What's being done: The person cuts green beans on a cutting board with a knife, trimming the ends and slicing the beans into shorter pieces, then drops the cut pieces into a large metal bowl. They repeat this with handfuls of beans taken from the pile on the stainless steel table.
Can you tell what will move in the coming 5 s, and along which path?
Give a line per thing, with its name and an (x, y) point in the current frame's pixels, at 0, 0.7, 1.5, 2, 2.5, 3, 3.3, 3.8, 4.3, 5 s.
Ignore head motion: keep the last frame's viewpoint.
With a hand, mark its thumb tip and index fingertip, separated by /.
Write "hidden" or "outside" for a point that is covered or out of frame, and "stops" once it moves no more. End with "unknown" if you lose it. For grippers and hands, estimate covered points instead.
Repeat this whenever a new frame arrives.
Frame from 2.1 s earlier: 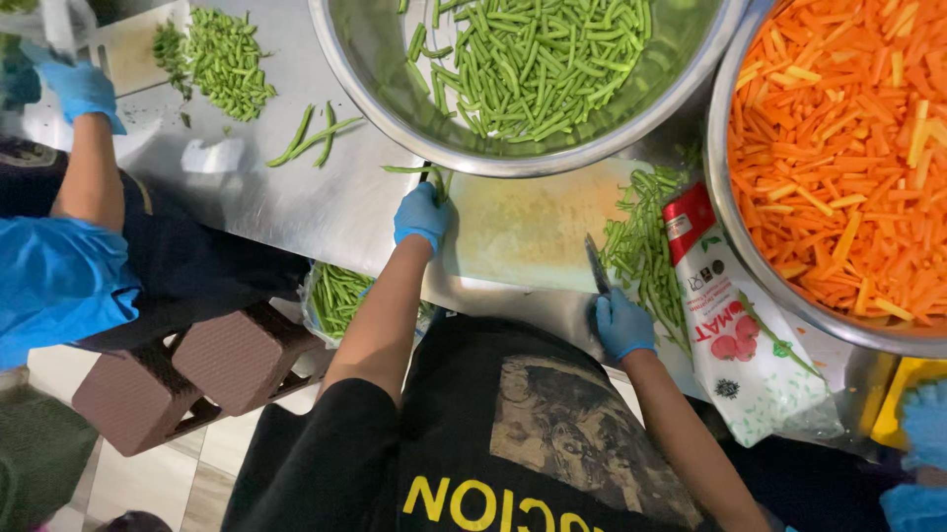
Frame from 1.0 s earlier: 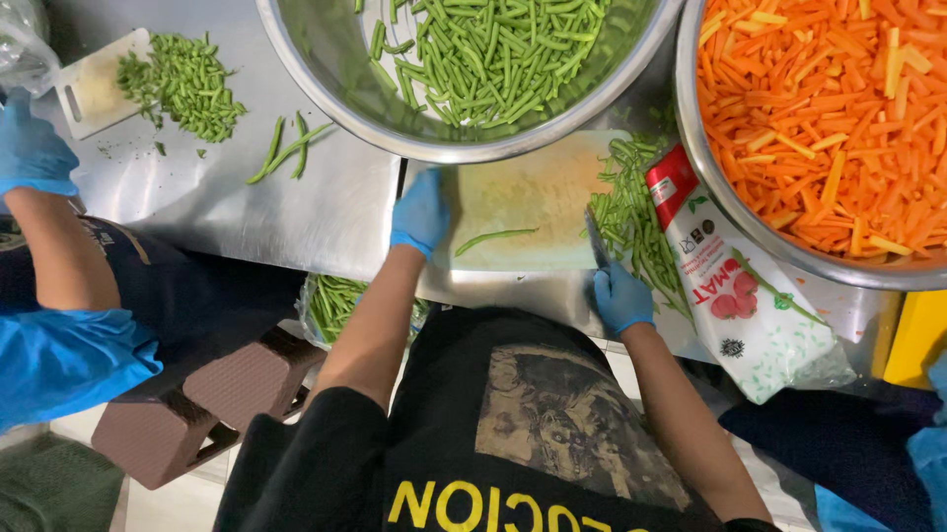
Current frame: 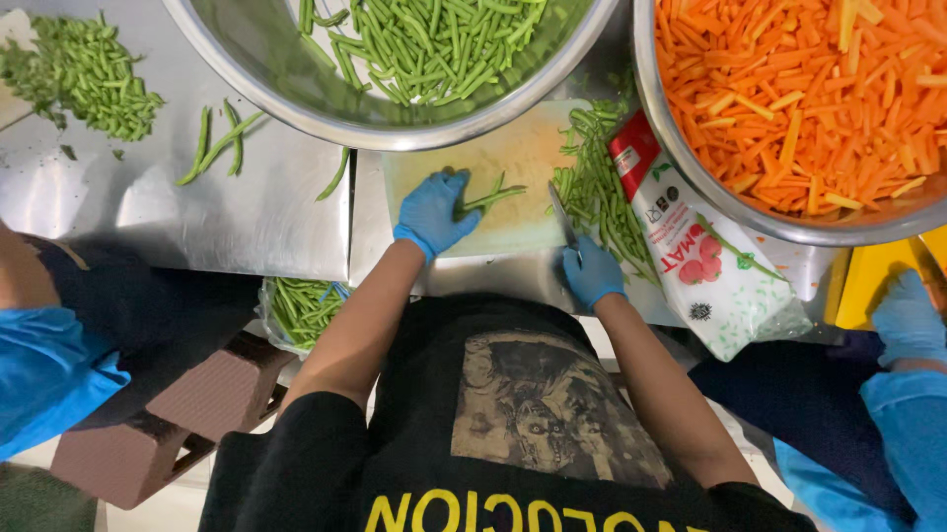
small kitchen knife: (565, 226) (544, 223) (520, 195) (531, 221) (513, 220) (498, 211) (494, 209) (559, 259) (572, 236) (498, 250)
few green beans: (482, 199) (485, 189) (500, 199) (504, 202) (493, 210) (503, 202) (501, 204) (494, 206) (523, 205) hidden
left hand: (473, 215)/(462, 174) (473, 192)/(472, 183) (500, 205)/(500, 196) (505, 207)/(502, 196) (474, 229)/(474, 209) (485, 225)/(485, 218) (487, 223)/(483, 218) (461, 230)/(455, 197) (516, 207)/(520, 199) (255, 121)/(231, 93)
right hand: (567, 252)/(577, 249) (546, 248)/(552, 250) (534, 218)/(538, 221) (544, 243)/(545, 245) (528, 246)/(534, 245) (518, 237)/(520, 235) (512, 233)/(514, 228) (561, 277)/(567, 278) (570, 262)/(569, 267) (514, 271)/(519, 268)

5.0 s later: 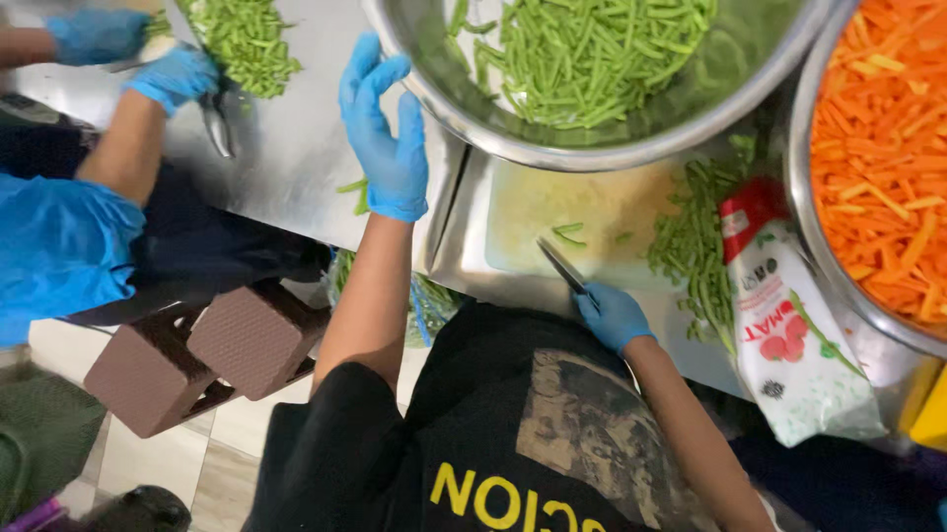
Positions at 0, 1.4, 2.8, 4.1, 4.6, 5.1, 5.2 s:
small kitchen knife: (568, 275) (676, 258) (643, 261) (628, 246) (636, 249) (592, 241) (591, 240)
bunch of straight green beans: (358, 195) (400, 175) (594, 223) (605, 217) (586, 215) stops
left hand: (411, 102)/(401, 72) (408, 188)/(380, 147) (589, 249)/(600, 199) (599, 242)/(601, 213) (570, 232)/(568, 195) (570, 243)/(569, 199) (562, 238)/(560, 198)
right hand: (581, 299)/(584, 297) (661, 280)/(656, 285) (633, 282)/(648, 268) (620, 266)/(633, 249) (628, 275)/(642, 261) (589, 275)/(599, 265) (588, 274)/(598, 267)

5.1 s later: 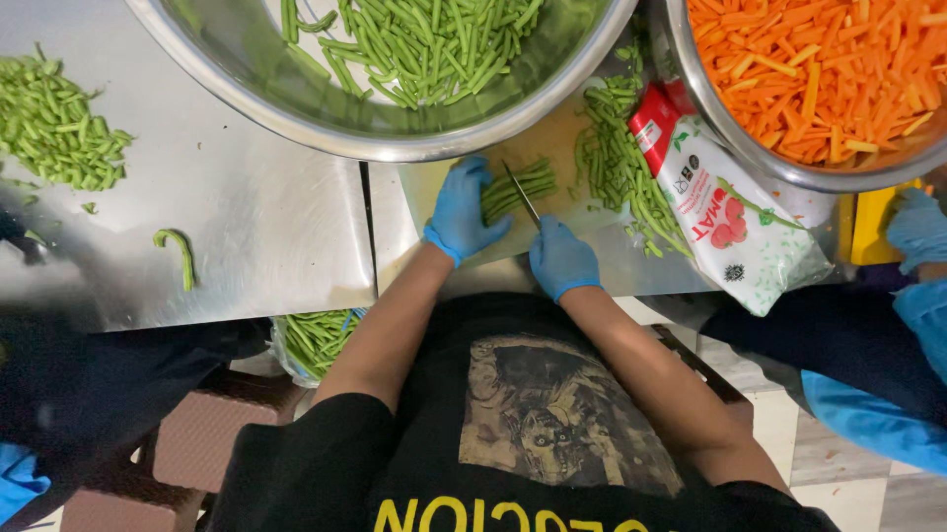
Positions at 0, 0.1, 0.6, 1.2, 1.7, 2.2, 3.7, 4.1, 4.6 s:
small kitchen knife: (528, 207) (527, 206) (522, 206) (522, 200) (517, 206) (584, 257) (628, 251) (618, 232) (650, 216)
left hand: (509, 218)/(491, 176) (500, 216)/(483, 179) (509, 222)/(488, 167) (509, 211)/(495, 180) (506, 211)/(495, 183) (484, 191)/(487, 177) unknown
right hand: (539, 240)/(544, 226) (538, 240)/(544, 229) (533, 240)/(538, 231) (534, 230)/(536, 225) (528, 238)/(532, 233) (591, 282)/(598, 277) (622, 269)/(622, 271) (616, 251)/(625, 253) (636, 238)/(635, 242)

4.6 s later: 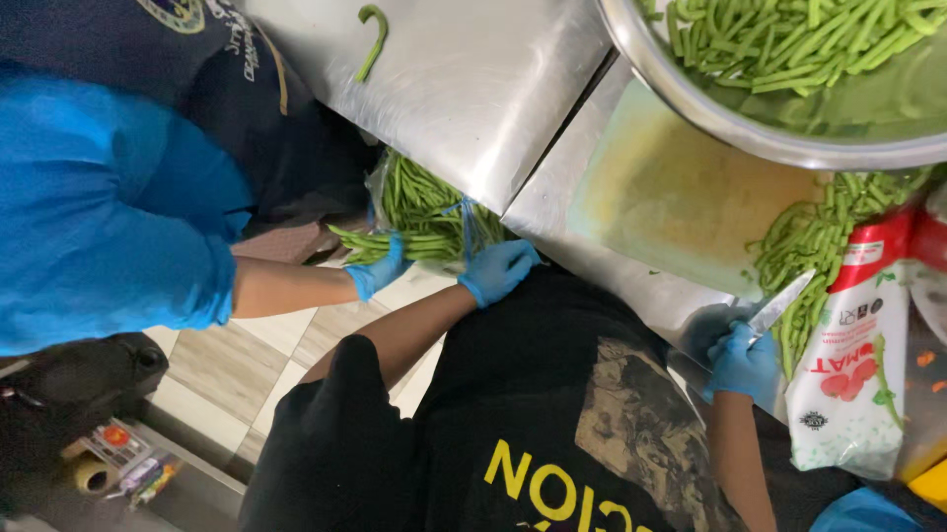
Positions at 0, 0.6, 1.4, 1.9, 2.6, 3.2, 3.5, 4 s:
small kitchen knife: (769, 315) (782, 319) (790, 315) (795, 316) (796, 314) (793, 311) (789, 312) (772, 313)
handful of long green beans: hidden hidden hidden hidden (392, 181) (390, 198) (375, 195) (524, 169)
left hand: (532, 259)/(534, 261) (406, 216)/(394, 211) (425, 178)/(390, 185) (432, 178)/(405, 179) (418, 179)/(403, 173) (423, 216)/(412, 191) (404, 207)/(388, 191) (498, 221)/(514, 185)
right hand: (739, 323)/(734, 325) (753, 334)/(747, 336) (762, 328)/(752, 331) (766, 328)/(756, 334) (769, 326)/(756, 335) (763, 327)/(751, 331) (761, 326)/(750, 331) (748, 321)/(738, 329)

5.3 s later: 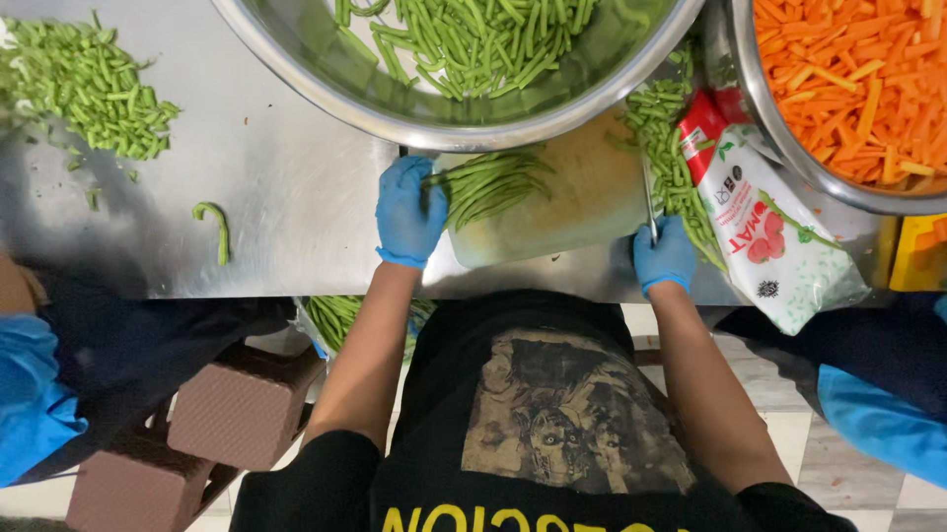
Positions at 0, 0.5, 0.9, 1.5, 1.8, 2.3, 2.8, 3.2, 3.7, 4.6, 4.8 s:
small kitchen knife: (651, 211) (657, 216) (650, 212) (627, 186) (660, 176) (612, 195) (606, 197) (604, 197) (607, 194) (643, 228) (644, 234)
small bundle of long green beans: hidden hidden (422, 187) (522, 259) (527, 259) (520, 263) (521, 270) (522, 270) (527, 268) (555, 270) (555, 270)
left hand: (446, 191)/(434, 164) (477, 197)/(471, 163) (431, 209)/(438, 188) (535, 269)/(559, 269) (537, 266)/(560, 266) (546, 246)/(559, 264) (549, 253)/(564, 266) (541, 228)/(562, 266) (541, 240)/(557, 284) (463, 188)/(458, 192) (449, 197)/(433, 185)
right hand: (644, 229)/(657, 231) (644, 231)/(657, 229) (638, 229)/(650, 231) (588, 214)/(596, 177) (610, 213)/(609, 202) (579, 230)/(583, 196) (579, 230)/(577, 204) (575, 226)/(569, 215) (579, 229)/(576, 194) (605, 246)/(601, 239) (608, 251)/(605, 247)

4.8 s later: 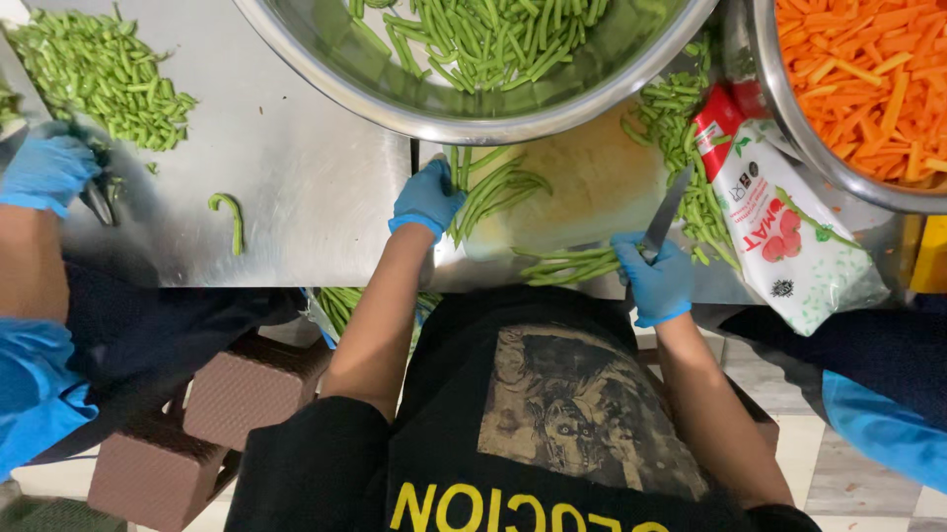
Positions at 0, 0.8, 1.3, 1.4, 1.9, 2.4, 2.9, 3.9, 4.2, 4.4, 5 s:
small kitchen knife: (658, 229) (616, 218) (630, 230) (628, 238) (640, 244) (626, 231) (648, 242) (650, 234) (642, 198) (651, 189) (621, 204)
handful of long green beans: (488, 191) (493, 189) (517, 185) (508, 164) (490, 174) (476, 182) (458, 193) stops
small bundle of long green beans: (570, 266) (557, 267) (571, 280) (571, 280) (571, 280) (571, 280) (571, 280) (601, 257) (605, 227) (584, 213) (580, 170)
left hand: (461, 189)/(445, 177) (550, 258)/(560, 242) (515, 209)/(503, 159) (505, 194)/(491, 166) (504, 194)/(503, 164) (579, 356)/(603, 357) (653, 424)/(685, 423) (606, 283)/(624, 239) (608, 244)/(620, 192) (591, 212)/(595, 156) (588, 190)/(583, 167)
right hand: (621, 246)/(619, 242) (585, 242)/(592, 211) (599, 254)/(599, 252) (599, 257)/(600, 255) (611, 260)/(611, 257) (599, 249)/(602, 245) (618, 263)/(617, 258) (611, 245)/(611, 238) (608, 210)/(610, 201) (617, 200)/(621, 192) (621, 225)/(630, 209)

